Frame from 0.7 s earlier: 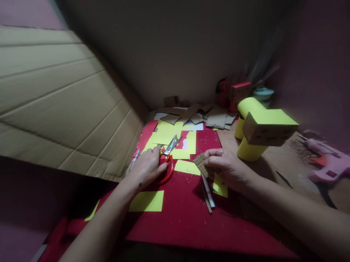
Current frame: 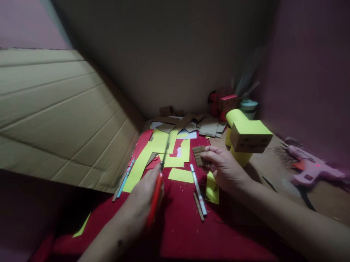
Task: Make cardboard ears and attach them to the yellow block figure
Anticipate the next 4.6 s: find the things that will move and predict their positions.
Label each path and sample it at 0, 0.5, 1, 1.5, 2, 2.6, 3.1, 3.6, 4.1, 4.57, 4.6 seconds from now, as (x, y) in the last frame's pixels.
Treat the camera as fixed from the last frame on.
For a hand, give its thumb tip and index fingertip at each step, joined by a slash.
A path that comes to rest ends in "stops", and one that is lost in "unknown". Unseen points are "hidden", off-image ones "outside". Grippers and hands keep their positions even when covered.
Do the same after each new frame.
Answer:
red and yellow handled scissors: (161, 175) (186, 180) (188, 178) (189, 178) (187, 178) (186, 179) (166, 155) (173, 156) (168, 158) stops
small brown cardboard ear piece: (199, 156) (199, 151) (200, 151) (200, 152) (199, 151) (198, 153) (191, 171) (191, 169) (189, 166) stops
left hand: (166, 183)/(168, 177) (187, 197)/(189, 179) (191, 193)/(192, 177) (188, 193)/(190, 175) (181, 193)/(189, 175) (180, 197)/(183, 191) (183, 167)/(178, 154) (189, 169)/(184, 157) (188, 166)/(179, 155) stops
right hand: (199, 155)/(201, 155) (200, 150)/(202, 150) (201, 151)/(203, 150) (200, 151)/(202, 151) (200, 151)/(203, 151) (198, 152)/(201, 152) (190, 172)/(192, 170) (188, 174)/(192, 175) (187, 169)/(188, 168) stops

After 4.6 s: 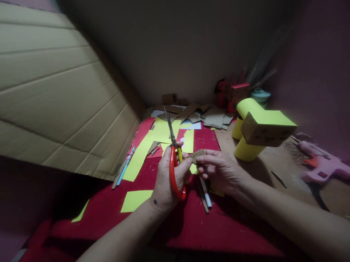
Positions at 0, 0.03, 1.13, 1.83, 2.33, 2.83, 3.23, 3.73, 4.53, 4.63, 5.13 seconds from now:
red and yellow handled scissors: (174, 146) (174, 146) (177, 182) (182, 179) (182, 179) (182, 179) (181, 180) (180, 179) (182, 142) (182, 141) (178, 140)
left hand: (194, 156)/(184, 144) (194, 156)/(184, 144) (181, 189)/(187, 196) (182, 197)/(189, 191) (184, 187)/(192, 184) (182, 194)/(189, 184) (173, 191)/(181, 179) (176, 192)/(181, 184) (199, 157)/(192, 144) (199, 155)/(193, 143) (190, 155)/(188, 142)
right hand: (195, 159)/(196, 158) (195, 159)/(197, 158) (202, 153)/(201, 153) (201, 154)/(200, 151) (202, 154)/(202, 151) (202, 154)/(203, 152) (201, 154)/(201, 152) (201, 154)/(201, 152) (199, 157)/(200, 156) (199, 157)/(199, 156) (201, 148)/(199, 152)

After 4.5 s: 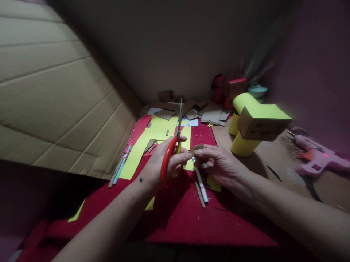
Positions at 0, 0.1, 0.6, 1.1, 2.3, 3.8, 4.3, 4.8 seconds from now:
red and yellow handled scissors: (177, 139) (177, 138) (173, 137) (173, 138) (176, 141) hidden (188, 156) (189, 158)
small brown cardboard ear piece: (197, 149) (197, 149) (191, 152) (192, 153) (191, 151) (204, 131) (211, 126) (210, 129)
left hand: (194, 153)/(187, 140) (195, 151)/(188, 139) (185, 152)/(184, 139) (190, 151)/(184, 139) (194, 156)/(186, 141) unknown
right hand: (194, 153)/(196, 152) (194, 153)/(195, 152) (197, 145)/(195, 148) (192, 154)/(194, 153) (191, 154)/(192, 156) (204, 132)/(204, 134) (209, 125)/(211, 125) (208, 128)/(210, 129)

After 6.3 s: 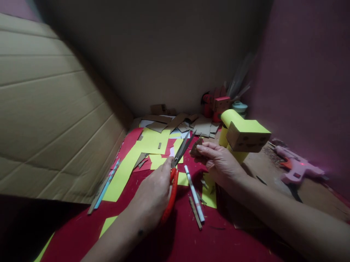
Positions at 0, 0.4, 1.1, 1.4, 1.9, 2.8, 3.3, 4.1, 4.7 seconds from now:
red and yellow handled scissors: (174, 167) (180, 172) (181, 173) (181, 173) (182, 174) (181, 166) (162, 157) (169, 157) (162, 155)
small brown cardboard ear piece: (197, 148) (198, 148) (198, 149) (198, 150) (198, 151) (189, 183) (185, 165) (187, 176) (184, 173)
left hand: (172, 177)/(175, 157) (180, 183)/(184, 165) (180, 185)/(185, 170) (180, 188)/(186, 170) (182, 185)/(185, 179) (190, 183)/(190, 167) (184, 166)/(170, 150) (188, 172)/(179, 156) (184, 167)/(173, 152)
right hand: (196, 146)/(198, 147) (197, 147)/(199, 149) (197, 147)/(200, 149) (197, 148)/(200, 149) (197, 148)/(199, 150) (192, 192)/(191, 189) (183, 169)/(181, 167) (185, 182)/(192, 183) (182, 173)/(187, 176)

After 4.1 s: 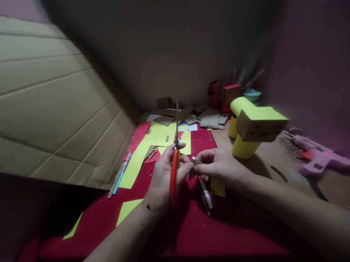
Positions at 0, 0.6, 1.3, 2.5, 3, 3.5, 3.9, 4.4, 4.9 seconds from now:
red and yellow handled scissors: (176, 148) (169, 146) (170, 147) (191, 162) (190, 163) (190, 163) (187, 163) (183, 159) (187, 163)
small brown cardboard ear piece: (194, 165) (191, 162) (196, 159) (206, 136) (205, 138) (204, 138) (199, 141) stops
left hand: (195, 161)/(186, 147) (191, 156)/(179, 143) (187, 155)/(182, 144) (197, 176)/(198, 156) unknown
right hand: (192, 171)/(199, 172) (189, 162)/(194, 165) (195, 156)/(199, 158) (205, 137)/(210, 139) (206, 138)/(209, 138) (204, 138)/(210, 139) (200, 138)/(208, 140) (201, 140)/(208, 140) (202, 140)/(210, 143)

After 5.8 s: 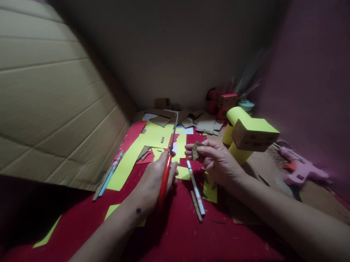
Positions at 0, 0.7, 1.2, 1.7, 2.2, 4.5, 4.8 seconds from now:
red and yellow handled scissors: (170, 154) (170, 150) (173, 152) (175, 152) (164, 148) (176, 167) (175, 168)
small brown cardboard ear piece: (196, 151) (188, 164) (189, 169) (190, 170) (189, 164) (199, 152) (199, 152)
left hand: (179, 162)/(177, 159) (189, 166)/(180, 151) (188, 173)/(184, 155) (189, 173)/(186, 157) (178, 156)/(176, 147) (176, 175)/(178, 175) (174, 175)/(179, 173)
right hand: (197, 147)/(205, 150) (192, 159)/(191, 163) (194, 148)/(191, 166) (191, 163)/(189, 167) (191, 164)/(194, 163) (198, 152)/(199, 152) (197, 154)/(199, 154)

